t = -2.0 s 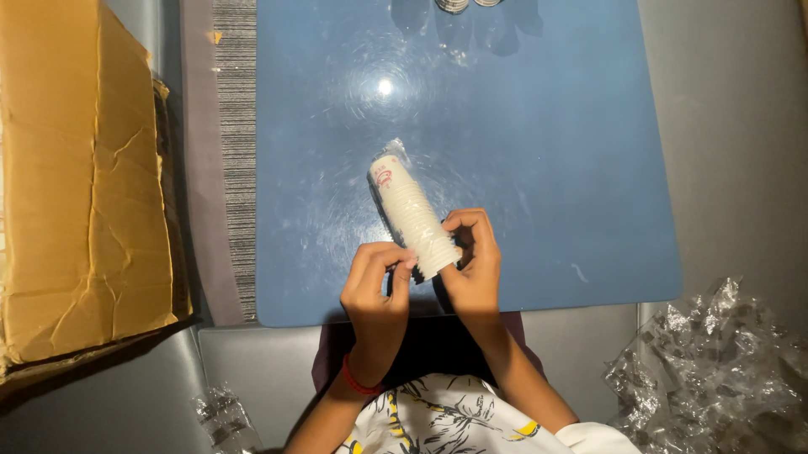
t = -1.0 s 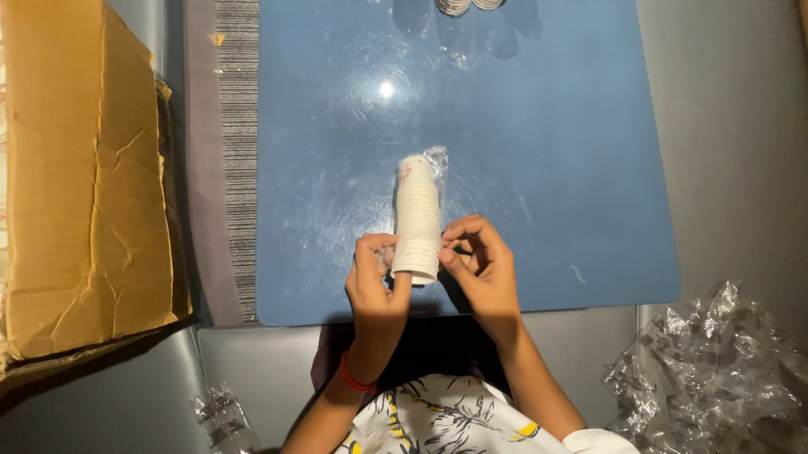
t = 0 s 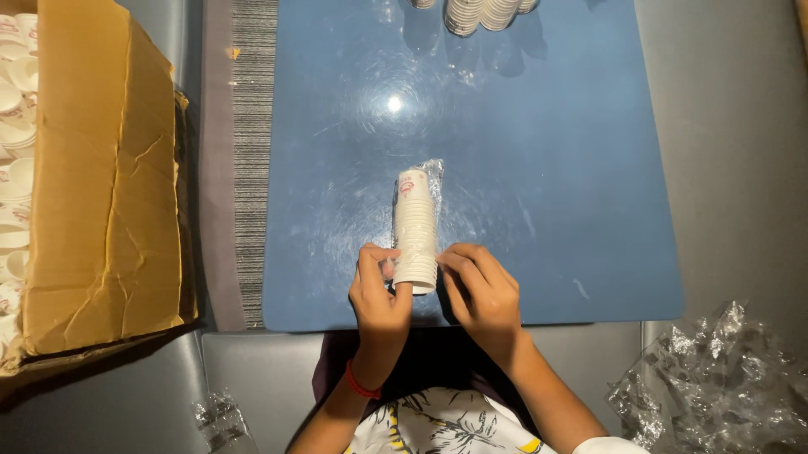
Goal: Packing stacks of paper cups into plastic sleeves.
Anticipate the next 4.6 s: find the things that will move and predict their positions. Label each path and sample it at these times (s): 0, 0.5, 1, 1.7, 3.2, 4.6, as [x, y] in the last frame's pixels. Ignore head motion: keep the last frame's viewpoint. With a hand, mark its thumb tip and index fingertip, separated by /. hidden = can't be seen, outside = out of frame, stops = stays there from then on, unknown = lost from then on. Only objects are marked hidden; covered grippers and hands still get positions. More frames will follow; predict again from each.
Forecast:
stack of paper cups in clear plastic sleeve: [415, 231] [417, 233] [411, 226] [417, 230] [421, 214] [422, 226]
left hand: [399, 270]/[394, 255] [401, 271]/[393, 256] [397, 263]/[388, 252] [399, 270]/[394, 258] [419, 272]/[414, 263] [407, 270]/[400, 260]
right hand: [445, 266]/[445, 256] [447, 262]/[448, 263] [448, 261]/[449, 258] [428, 270]/[436, 265] [439, 272]/[451, 252] [447, 270]/[447, 271]

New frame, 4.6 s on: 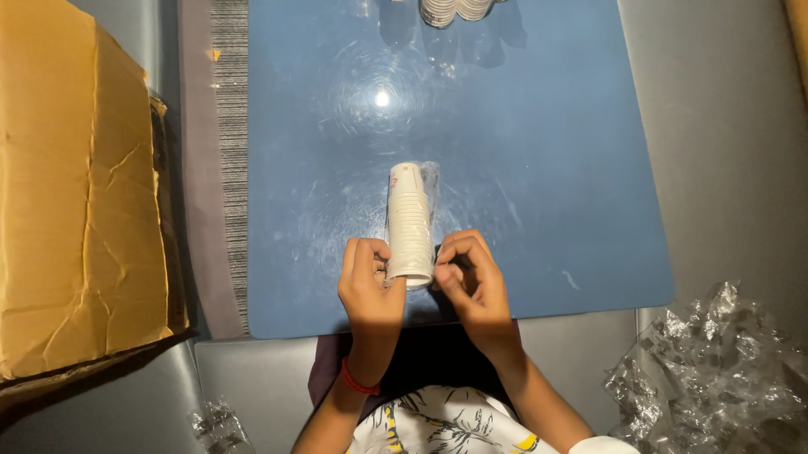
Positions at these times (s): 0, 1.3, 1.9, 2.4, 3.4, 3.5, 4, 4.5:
stack of paper cups in clear plastic sleeve: [409, 223] [420, 225] [440, 215] [420, 268] [395, 270] [420, 267] [411, 273] [404, 246]
left hand: [396, 268]/[389, 259] [405, 276]/[396, 254] [406, 291]/[414, 260] [449, 310]/[450, 300] [425, 304]/[402, 291] [427, 305]/[405, 288] [432, 315]/[422, 324] [424, 275]/[427, 269]
right hand: [435, 267]/[436, 268] [424, 302]/[421, 294] [455, 269]/[457, 260] [472, 273]/[477, 265] [446, 320]/[444, 323] [439, 325]/[433, 320] [438, 329]/[449, 338] [442, 289]/[442, 275]

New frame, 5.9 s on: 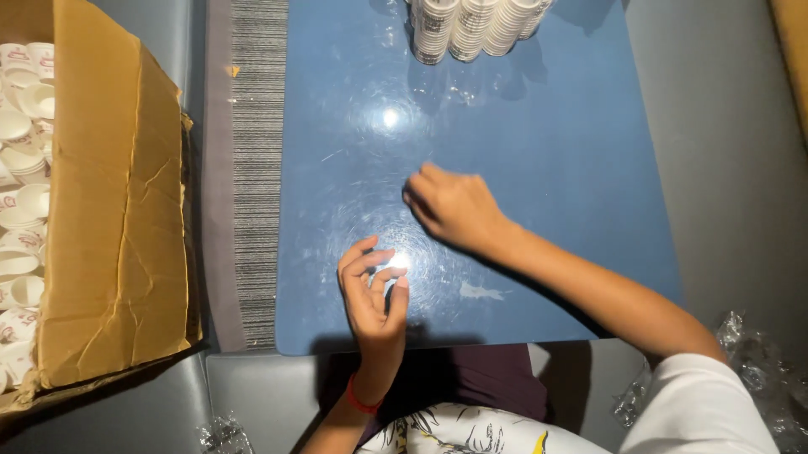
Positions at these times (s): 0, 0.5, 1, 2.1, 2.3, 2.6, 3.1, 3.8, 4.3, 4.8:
white paper cup with pink print: hidden hidden hidden hidden hidden [35, 190] [442, 279] [446, 249] stops
white paper cup with pink print: hidden hidden hidden hidden hidden [56, 244] [400, 288] [413, 291] [450, 246] [440, 243]
white paper cup with pink print: hidden hidden hidden hidden hidden [44, 302] [380, 324] [391, 325] [380, 298] [463, 237]
right hand: [407, 198]/[417, 191] [445, 269]/[435, 253] [442, 267]/[437, 256] [438, 265]/[430, 253] [438, 261]/[433, 252] [429, 278]/[421, 266] [458, 284]/[445, 261] [436, 319]/[423, 307] [450, 281]/[446, 258] [478, 273]/[457, 255]

